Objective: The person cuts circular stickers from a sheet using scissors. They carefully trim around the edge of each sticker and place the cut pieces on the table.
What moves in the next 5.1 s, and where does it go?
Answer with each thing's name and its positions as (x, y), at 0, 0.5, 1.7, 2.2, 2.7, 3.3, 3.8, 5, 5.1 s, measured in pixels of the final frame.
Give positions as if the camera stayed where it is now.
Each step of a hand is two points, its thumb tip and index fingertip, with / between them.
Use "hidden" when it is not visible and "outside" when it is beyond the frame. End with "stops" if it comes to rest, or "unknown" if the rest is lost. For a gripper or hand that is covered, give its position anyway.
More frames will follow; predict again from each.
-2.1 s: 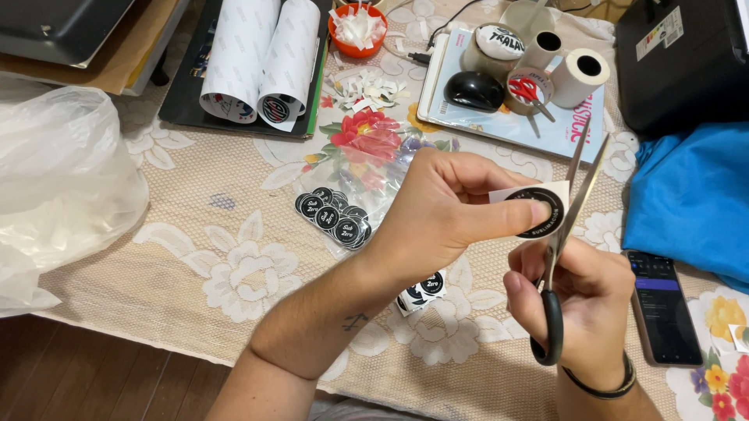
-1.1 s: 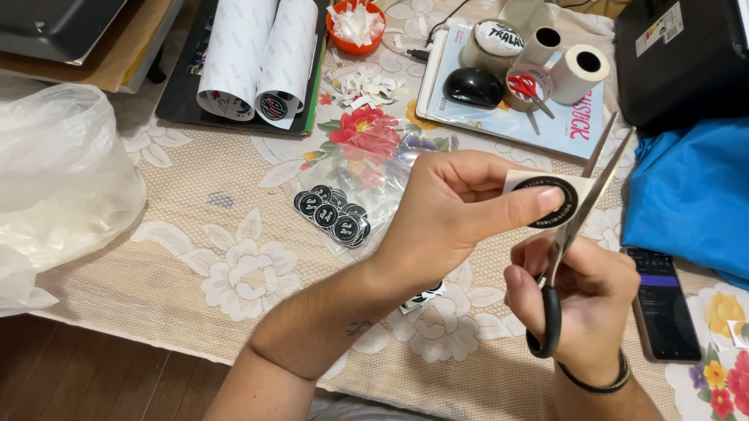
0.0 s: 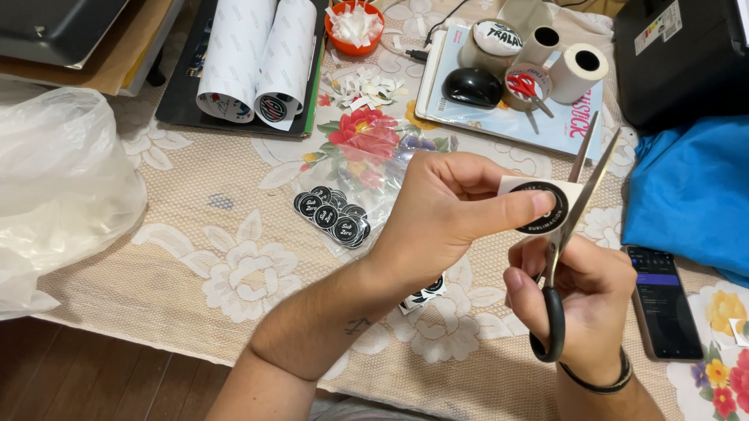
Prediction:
black-handled scissors: (554, 249) (557, 258) (562, 242) (557, 234) (559, 237) (559, 248) (561, 255) (561, 264) (562, 266)
round black sticker: (537, 207) (529, 210) (539, 181) (538, 199) (539, 203) (534, 209) (532, 213) (526, 222) (525, 223)
left hand: (549, 201)/(534, 219) (542, 205)/(523, 215) (554, 188)/(551, 198) (554, 198)/(556, 201) (557, 202)/(556, 207) (550, 211)/(556, 201) (549, 215)/(551, 210) (546, 228)/(549, 218) (543, 230)/(545, 224)
right hand: (508, 265)/(536, 285) (515, 279)/(538, 296) (518, 260)/(534, 276) (511, 254)/(537, 268) (515, 257)/(543, 270) (519, 268)/(545, 281) (519, 278)/(543, 287) (523, 289)/(548, 305) (527, 292)/(547, 308)

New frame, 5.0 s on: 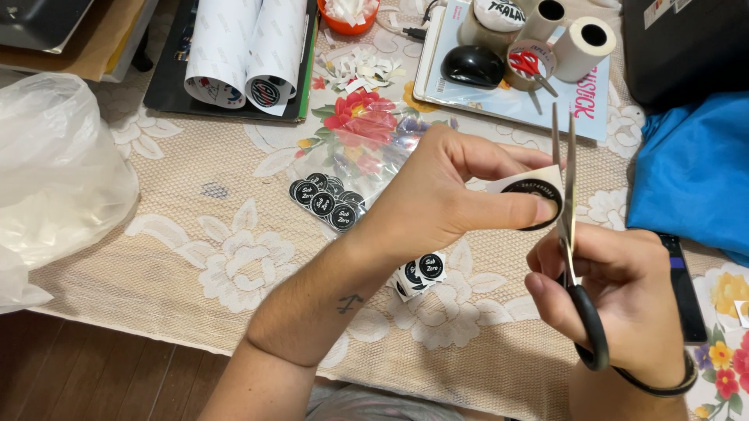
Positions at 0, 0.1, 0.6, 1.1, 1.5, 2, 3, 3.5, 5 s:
black-handled scissors: (566, 247) (568, 249) (568, 229) (567, 231) (566, 236) (569, 242) (561, 227) (563, 231) (570, 230)
round black sticker: (530, 203) (529, 205) (550, 175) (546, 192) (544, 193) (540, 197) (539, 182) (540, 194) (548, 185)
left hand: (551, 209)/(555, 199) (548, 212)/(550, 206) (566, 178)/(567, 185) (564, 191)/(551, 209) (559, 191)/(546, 206) (557, 201)/(554, 194) (556, 182)/(561, 173) (561, 193)/(555, 202) (557, 184)/(565, 170)
right hand: (526, 274)/(552, 290) (530, 277)/(551, 293) (523, 247)/(547, 266) (520, 253)/(544, 261) (523, 255)/(552, 269) (526, 266)/(550, 279) (516, 246)/(538, 260) (518, 253)/(537, 259) (523, 251)/(547, 265)

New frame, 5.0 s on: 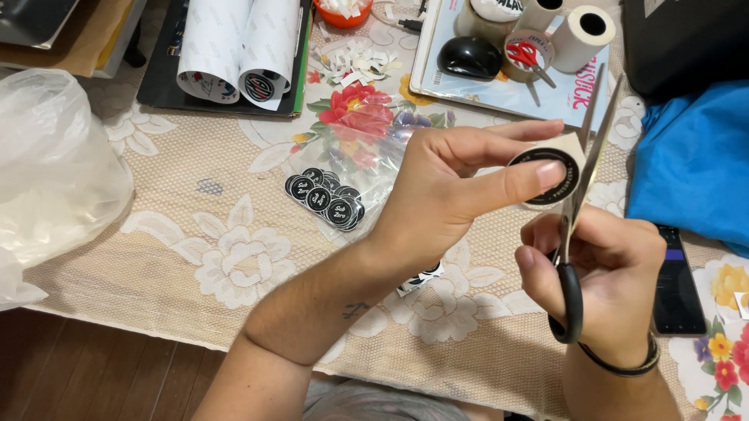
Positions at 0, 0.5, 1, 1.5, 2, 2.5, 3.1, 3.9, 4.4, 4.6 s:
black-handled scissors: (568, 222) (570, 232) (569, 237) (567, 248) (570, 221) (566, 225) (567, 237) stops
round black sticker: (544, 175) (544, 193) (537, 198) (530, 206) (551, 171) (545, 185) (540, 192) (545, 186) (542, 196) (542, 197)
left hand: (553, 174)/(561, 160) (561, 194)/(554, 198) (552, 199)/(551, 193) (544, 212)/(535, 202) (555, 173)/(564, 159) (558, 182)/(556, 184) (551, 190)/(554, 189) (560, 192)/(563, 169) (556, 196)/(554, 197) (556, 198)/(552, 204)
right hand: (519, 244)/(544, 258) (525, 253)/(541, 255) (528, 260)/(538, 259) (530, 275)/(552, 289) (522, 241)/(549, 257) (519, 246)/(545, 259) (524, 257)/(548, 271) (527, 258)/(550, 275) (527, 258)/(548, 264) (527, 260)/(545, 262)

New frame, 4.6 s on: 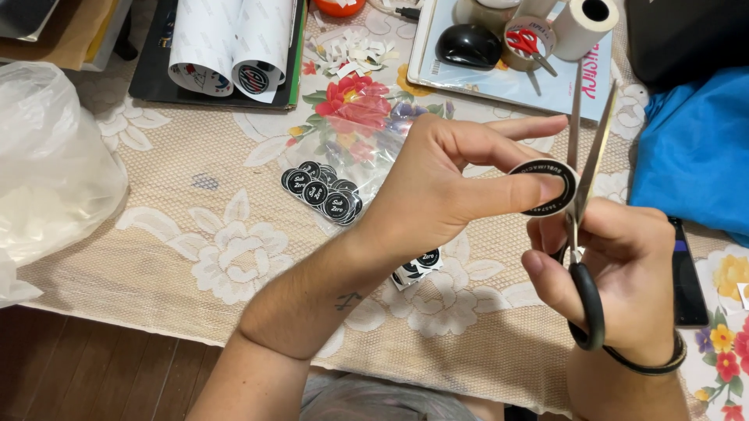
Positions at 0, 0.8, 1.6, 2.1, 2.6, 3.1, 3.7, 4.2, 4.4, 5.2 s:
black-handled scissors: (572, 226) (574, 235) (580, 243) (582, 249) (670, 216) (706, 218) (643, 235) (512, 226) (472, 231) (477, 245)
round black sticker: (543, 187) (537, 193) (533, 204) (530, 209) (533, 209) (547, 214) (464, 214) (466, 208) stops
white paper trimming: hidden hidden hidden hidden (598, 201) (624, 229) hidden hidden hidden hidden
left hand: (558, 188)/(554, 194) (553, 196)/(549, 189) (554, 210)/(558, 197) (556, 216)/(557, 211) (556, 214)/(549, 212) (562, 219)/(552, 213) (462, 215)/(457, 211) (433, 265)/(423, 239) (421, 255)/(423, 236) (436, 264)/(432, 257)
right hand: (527, 252)/(546, 254) (535, 258)/(557, 273) (547, 273)/(565, 286) (552, 280)/(570, 290) (575, 239)/(625, 235) (636, 237)/(672, 236) (611, 238)/(626, 246) (492, 248)/(505, 231) (454, 252)/(461, 239) (449, 262)/(460, 248)

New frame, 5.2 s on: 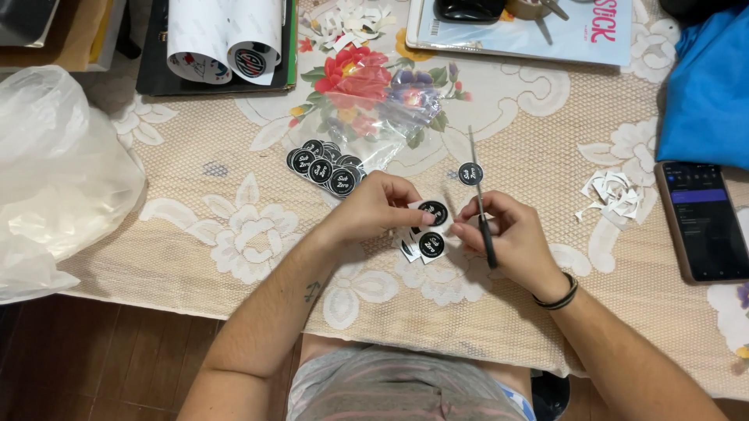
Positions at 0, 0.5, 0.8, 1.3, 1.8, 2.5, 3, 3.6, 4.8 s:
black-handled scissors: (481, 210) (533, 187) (585, 160) (583, 183) (559, 189) (563, 189) (559, 194) (552, 200) (572, 189)
round black sticker: (432, 213) (465, 213) (500, 182) (561, 107) (538, 102) (545, 102) (534, 101) (506, 121) (532, 115)
left hand: (437, 232)/(433, 226) (467, 224)/(465, 209) (511, 181)/(501, 192) (556, 134)/(544, 143) (558, 129)/(539, 153) (558, 131)/(541, 153) (553, 135)/(538, 155) (538, 144)/(531, 143) (562, 138)/(561, 147)
right hand: (453, 230)/(464, 215) (485, 210)/(507, 194) (523, 185)/(550, 168) (520, 207)/(543, 207) (502, 200)/(514, 203) (509, 199)/(532, 210) (508, 207)/(536, 220) (504, 218)/(532, 230) (519, 209)/(542, 216)

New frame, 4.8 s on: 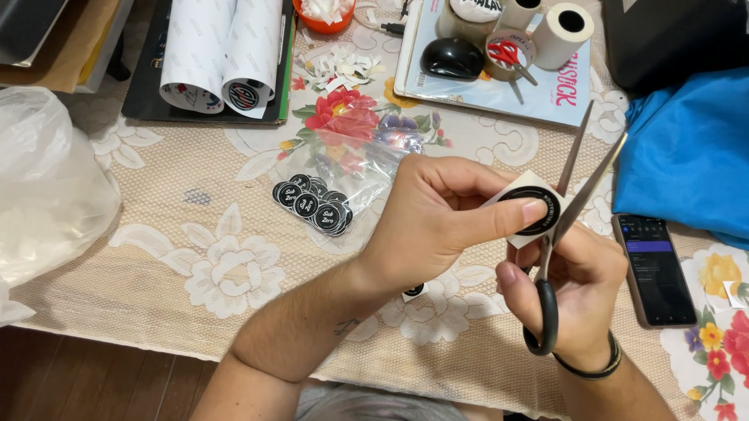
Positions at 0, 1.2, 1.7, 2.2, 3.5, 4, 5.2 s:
round black sticker: (528, 210) (518, 212) (521, 201) (523, 201) (515, 208) (504, 210) (515, 200)
left hand: (543, 209)/(541, 216) (528, 216)/(530, 206) (537, 196)/(519, 233) (538, 195)/(520, 233) (526, 210)/(521, 208) (520, 213)/(517, 209) (529, 195)/(503, 233)
right hand: (502, 262)/(522, 268) (501, 271)/(523, 281) (492, 261)/(511, 267) (493, 257)/(513, 264) (500, 270)/(526, 284) (498, 273)/(526, 287) (494, 261)/(518, 266)

